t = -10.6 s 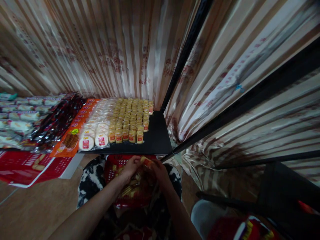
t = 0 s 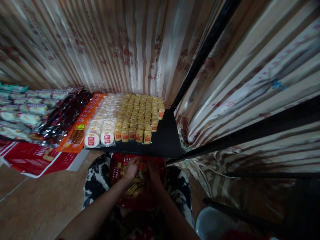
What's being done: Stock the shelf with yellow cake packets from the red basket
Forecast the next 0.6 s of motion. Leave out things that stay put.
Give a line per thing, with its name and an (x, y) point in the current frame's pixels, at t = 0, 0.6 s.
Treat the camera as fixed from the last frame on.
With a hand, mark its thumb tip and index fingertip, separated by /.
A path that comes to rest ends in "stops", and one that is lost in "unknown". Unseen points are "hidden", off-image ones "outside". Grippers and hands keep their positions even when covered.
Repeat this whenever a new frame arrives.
yellow cake packet: (142, 166) (157, 167)
left hand: (139, 160)/(142, 160) (158, 156)/(162, 158)
right hand: (148, 163)/(145, 164) (159, 172)/(155, 165)

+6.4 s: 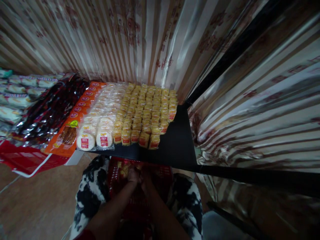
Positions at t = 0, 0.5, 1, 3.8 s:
yellow cake packet: (139, 170) (142, 174) (153, 179) (179, 123)
left hand: (138, 172)/(141, 170) (138, 177)/(140, 174) (144, 179)/(147, 175) (178, 132)/(175, 125)

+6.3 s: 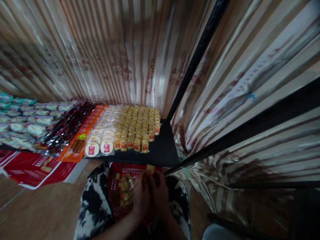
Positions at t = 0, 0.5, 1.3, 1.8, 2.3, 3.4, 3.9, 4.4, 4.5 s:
yellow cake packet: (150, 171) (163, 144) (159, 132) stops
left hand: (145, 181)/(146, 173) (162, 153)/(160, 146) (160, 142)/(159, 137) (159, 142)/(159, 137) (160, 140)/(159, 136) (148, 183)/(152, 180) unknown

